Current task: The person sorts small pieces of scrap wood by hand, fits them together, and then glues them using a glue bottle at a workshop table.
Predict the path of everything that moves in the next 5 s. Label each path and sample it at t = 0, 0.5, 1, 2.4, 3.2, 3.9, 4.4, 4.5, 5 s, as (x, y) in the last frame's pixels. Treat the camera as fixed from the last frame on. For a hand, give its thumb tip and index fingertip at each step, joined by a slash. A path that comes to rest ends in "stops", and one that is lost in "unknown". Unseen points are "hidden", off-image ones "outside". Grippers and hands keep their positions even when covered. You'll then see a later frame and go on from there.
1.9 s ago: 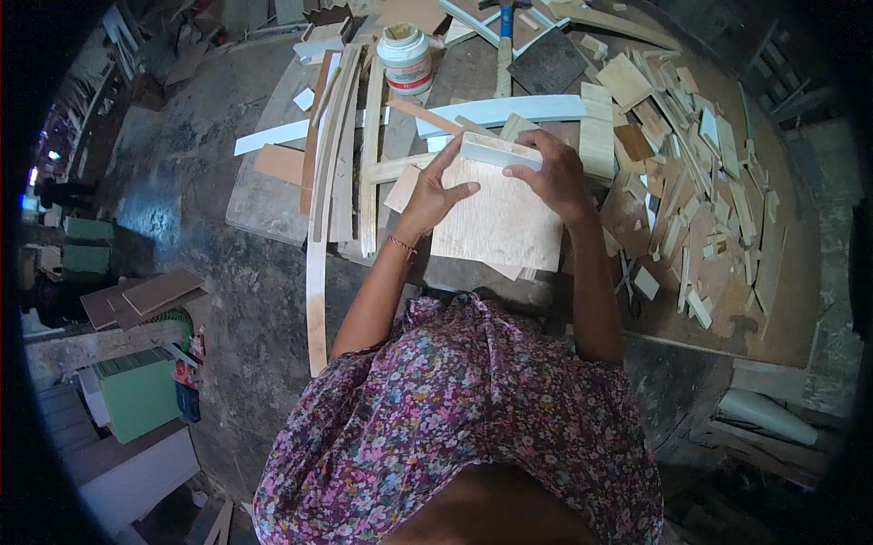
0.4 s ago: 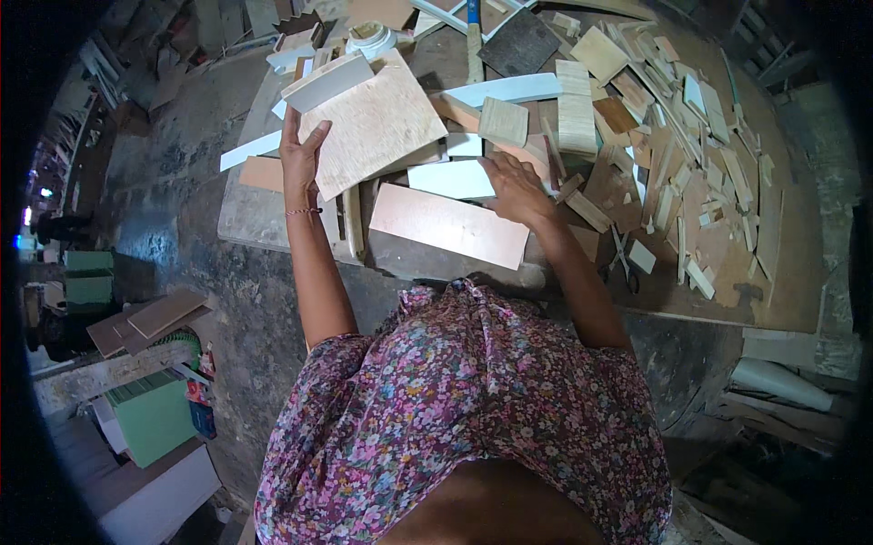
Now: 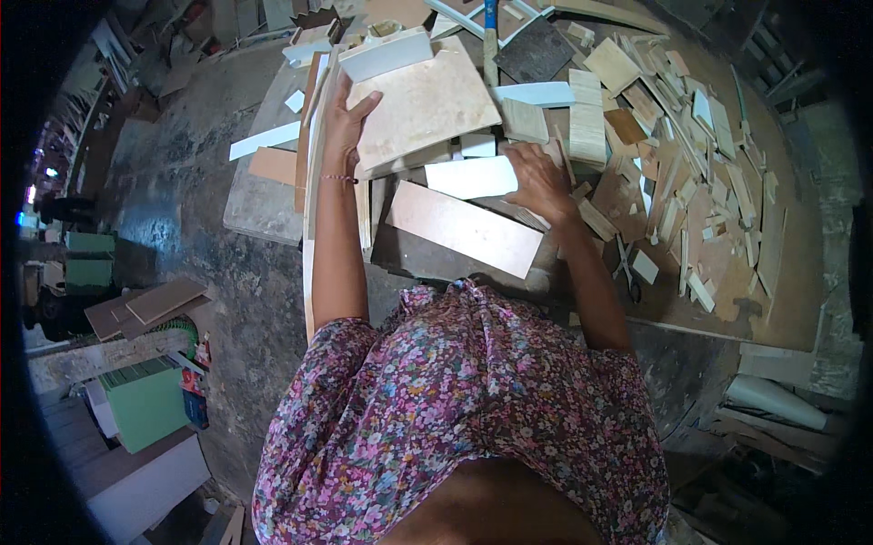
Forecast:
square plywood panel: (416, 109) (442, 111) (502, 134) (526, 143) (539, 137) (543, 131) (572, 150) (577, 155) (610, 180)
short white-faced wood block: (386, 54) (413, 62) (496, 94) (515, 99) (526, 92) (534, 88) (563, 107) (569, 111) (605, 136)
long white-faced plywood piece: (472, 177) (571, 159) (528, 162) (533, 177) (542, 173) (542, 167) (568, 188) (573, 194) (610, 219)
left hand: (383, 95)/(350, 64) (409, 99)/(380, 70) (473, 119)/(457, 88) (493, 123)/(475, 94) (504, 117)/(488, 88) (510, 112)/(493, 81) (540, 128)/(523, 95) (546, 133)/(530, 99) (579, 156)/(565, 123)
right hand: (510, 194)/(509, 150) (594, 200)/(610, 157) (566, 168)/(573, 146) (566, 188)/(582, 148) (590, 195)/(618, 156) (587, 196)/(597, 178) (606, 215)/(615, 204) (612, 220)/(622, 208) (655, 245)/(663, 223)

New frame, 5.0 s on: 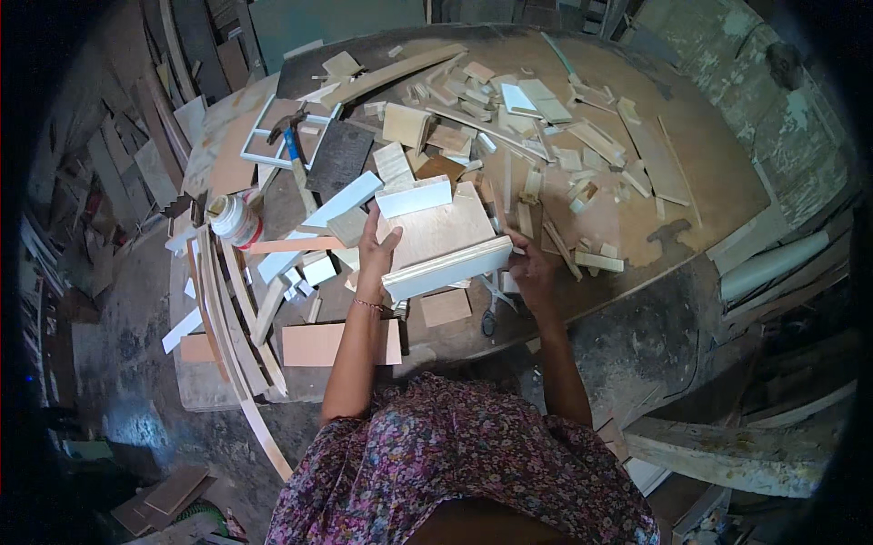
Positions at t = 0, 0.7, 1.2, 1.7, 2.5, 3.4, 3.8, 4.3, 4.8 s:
square plywood panel: (439, 232) (506, 205) (526, 191) (522, 173) (531, 178) (522, 182) stops
short white-faced wood block: (413, 198) (477, 171) (499, 161) (498, 146) (508, 150) (501, 156) (496, 161) stops
long white-faced plywood piece: (447, 268) (517, 239) (536, 222) (537, 202) (545, 207) (545, 211) (542, 216) stops
pale rectangular wood plank: (543, 99) (543, 99) (543, 99) (543, 99) (568, 103) (565, 111) stops
long plywood slat: (484, 132) (484, 132) (484, 132) (484, 132) (484, 132) (484, 132) (484, 132) (464, 117) (504, 90)
left hand: (397, 232)/(377, 209) (475, 202)/(445, 181) (498, 186)/(470, 168) (497, 167)/(470, 151) (505, 171)/(479, 155) (498, 178)/(471, 163) (494, 183)/(467, 169) stops
right hand: (501, 263)/(502, 237) (551, 174)/(547, 161) (555, 156)/(551, 145) (537, 124)/(551, 108) (583, 112)/(577, 113) (525, 104)/(526, 91) (498, 135)/(497, 123) (487, 144)/(487, 132) (509, 116)/(516, 112)

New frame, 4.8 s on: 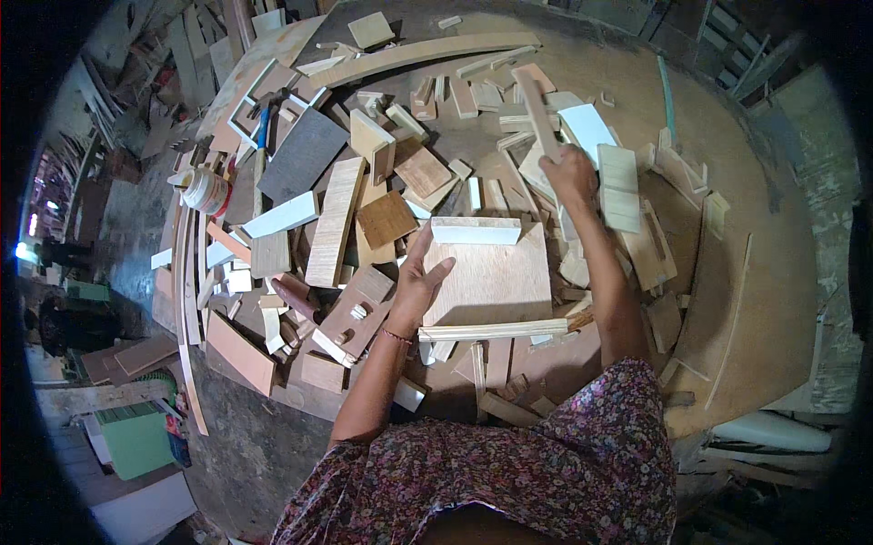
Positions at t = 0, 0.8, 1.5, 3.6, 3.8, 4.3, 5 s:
short white-faced wood block: (476, 232) (485, 230) (475, 233) (463, 240) (466, 241) (474, 244) (479, 250)
long plywood slat: (542, 125) (587, 168) stops
small stack of short plywood strips: hidden hidden hidden (399, 120) (399, 119) (454, 118) (478, 135)
left hand: (452, 263)/(432, 226) (459, 259)/(442, 221) (449, 264)/(429, 228) (440, 268)/(417, 236) unknown
right hand: (540, 162)/(557, 157) (575, 163)/(589, 147) (537, 139)/(537, 130) (413, 129)/(414, 122) (408, 132)/(410, 122) (465, 126)/(455, 109) (487, 158)/(490, 125)

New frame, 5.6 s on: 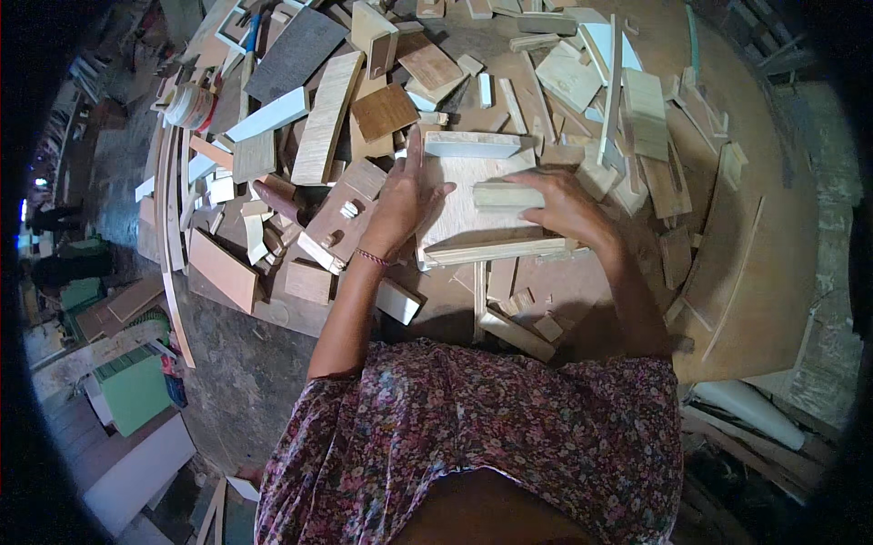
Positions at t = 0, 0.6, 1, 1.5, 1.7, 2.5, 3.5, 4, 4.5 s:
square plywood panel: (471, 211) (483, 222) (483, 222) (483, 222) (483, 222) (483, 222) (483, 222) (486, 196) (278, 227)
long white-faced plywood piece: (498, 251) (478, 284) stops
small stack of short plywood strips: (507, 198) (499, 198) (500, 198) (500, 200) (501, 202) (491, 204) (487, 207) (436, 201) (266, 233)
left hand: (449, 190)/(412, 130) (453, 217)/(450, 191) (457, 220)/(455, 188) (466, 219)/(459, 190) (467, 220)/(462, 190) (448, 221)/(449, 193) (462, 238)/(455, 216) (417, 235)/(417, 236) (271, 266)/(281, 262)
right hand: (526, 215)/(509, 179) (536, 220)/(539, 179) (534, 217)/(535, 182) (531, 213)/(535, 180) (535, 211)/(535, 184) (544, 224)/(554, 202) (553, 170)/(560, 158) (529, 187)/(531, 172) (352, 228)/(349, 208)

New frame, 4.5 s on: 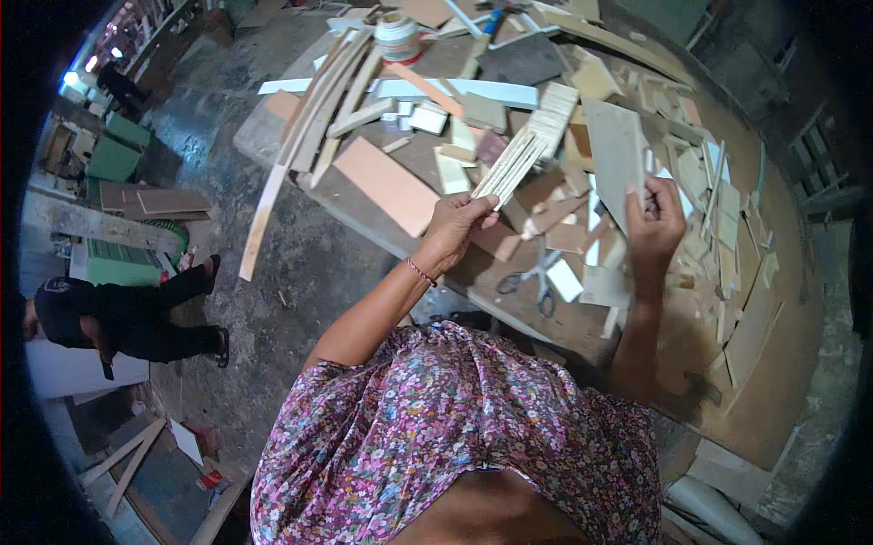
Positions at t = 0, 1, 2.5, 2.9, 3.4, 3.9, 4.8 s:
square plywood panel: (618, 161) (388, 97) (401, 126) stops
small stack of short plywood strips: (509, 169) (367, 142) (350, 66) (347, 67) (327, 46) (339, 21) (704, 137)
bundle of long wood strips: (316, 109) (316, 109) (343, 110) (342, 111) (312, 95) (308, 71) (615, 174)
narrow white wood strip: hidden (293, 67) (338, 59) (339, 55) (319, 38) (332, 6) (686, 131)
left hand: (491, 199)/(493, 202) (364, 158)/(364, 170) (343, 82)/(335, 95) (340, 86)/(337, 95) (313, 71)/(312, 77) (319, 47)/(313, 47) (665, 136)/(646, 126)
right hand: (630, 193)/(637, 180) (397, 135)/(388, 119) (340, 83)/(381, 90) (343, 90)/(377, 89) (320, 76)/(334, 74) (328, 52)/(343, 42) (668, 142)/(663, 140)

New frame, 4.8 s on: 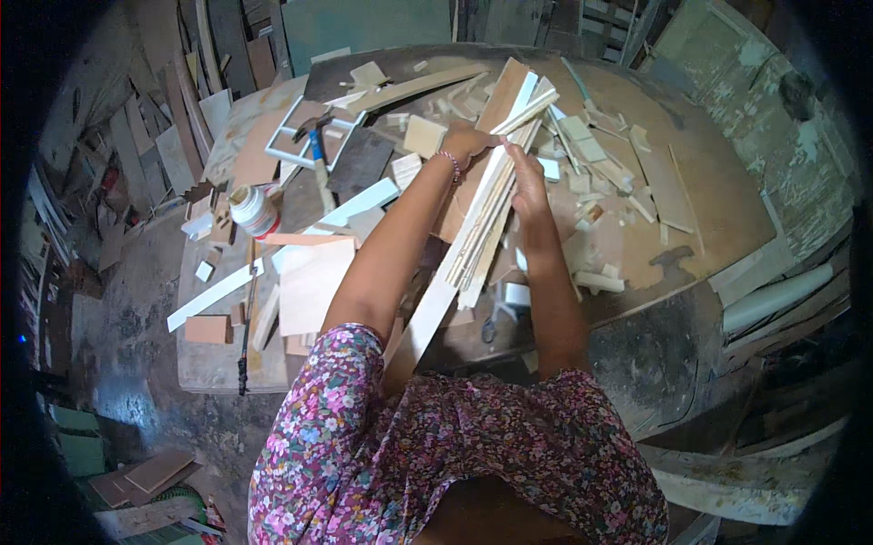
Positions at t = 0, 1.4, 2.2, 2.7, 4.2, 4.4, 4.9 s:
bundle of long wood strips: (488, 198) (531, 168) (547, 184) stops
narrow white wood strip: (511, 123) (503, 151) (513, 154) (496, 159) (430, 200) stops
left hand: (500, 139)/(480, 142) (496, 144)/(486, 142) (515, 174)/(514, 177) (491, 177)/(498, 175) (292, 302)/(292, 299) (280, 316)/(280, 312) (285, 315)/(289, 312)
right hand: (506, 143)/(500, 143) (529, 137)/(538, 130) (512, 156)/(516, 155) (496, 157)/(495, 153) (363, 280)/(379, 271) (366, 280)/(380, 272) (359, 276)/(373, 260)

